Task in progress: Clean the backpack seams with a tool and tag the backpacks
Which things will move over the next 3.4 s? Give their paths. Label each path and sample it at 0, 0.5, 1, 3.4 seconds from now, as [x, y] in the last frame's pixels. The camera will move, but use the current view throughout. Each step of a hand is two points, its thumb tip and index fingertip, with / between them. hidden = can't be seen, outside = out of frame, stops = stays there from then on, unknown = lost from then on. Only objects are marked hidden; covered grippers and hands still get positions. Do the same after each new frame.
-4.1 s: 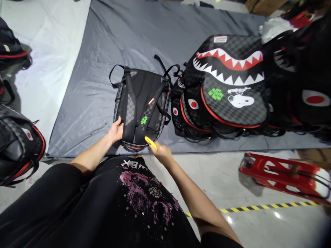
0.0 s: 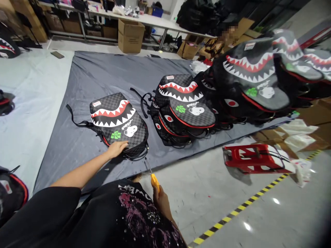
black checkered shark-mouth backpack: [119, 124] [121, 131] [123, 132] [125, 131]
yellow air blow gun: [155, 181] [151, 156] [160, 159] [163, 155]
left hand: [128, 147]/[129, 143] [131, 161]/[139, 147] [135, 164]/[138, 146] [122, 116]/[123, 123]
right hand: [155, 185]/[152, 188] [151, 160]/[156, 163] [157, 155]/[159, 165] [160, 155]/[166, 160]

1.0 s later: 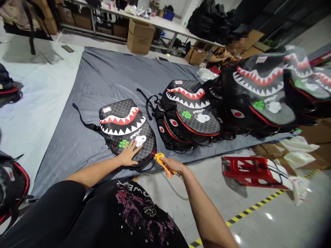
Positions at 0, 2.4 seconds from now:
left hand: [137, 164]/[141, 146] [130, 115]/[129, 122]
right hand: [160, 157]/[161, 167] [162, 158]/[168, 163]

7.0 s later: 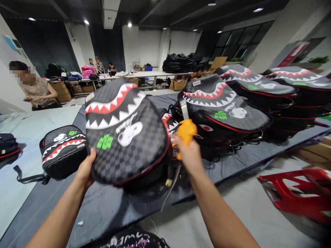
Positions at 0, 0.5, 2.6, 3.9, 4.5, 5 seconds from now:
black checkered shark-mouth backpack: [127, 134] [167, 117] [162, 124] stops
black checkered shark-mouth backpack: [63, 150] [63, 150] [87, 164] hidden hidden [90, 152]
yellow air blow gun: [186, 132] [224, 182] [127, 196] [104, 160] [108, 161] [110, 161]
left hand: [97, 150]/[102, 150] [144, 121]/[151, 126] [96, 187]/[93, 176] unknown
right hand: [175, 138]/[174, 137] [211, 179]/[211, 179] [122, 199]/[127, 210] [98, 161]/[105, 158] unknown

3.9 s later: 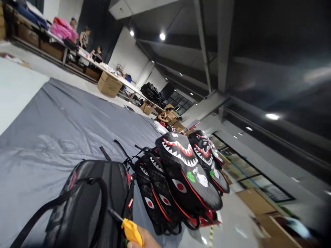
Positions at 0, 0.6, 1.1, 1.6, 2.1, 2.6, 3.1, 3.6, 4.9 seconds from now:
black checkered shark-mouth backpack: hidden hidden [85, 202] [104, 246] outside outside outside outside outside
yellow air blow gun: [132, 231] [125, 222] [120, 216] outside [166, 235] outside outside outside outside

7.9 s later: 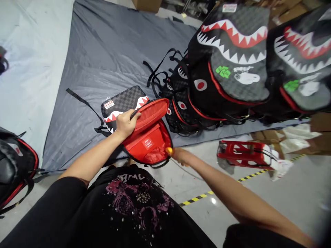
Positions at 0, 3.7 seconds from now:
black checkered shark-mouth backpack: [137, 124] [230, 47]
yellow air blow gun: [169, 151] [241, 150]
right hand: [164, 148]/[171, 152] [241, 147]/[233, 149]

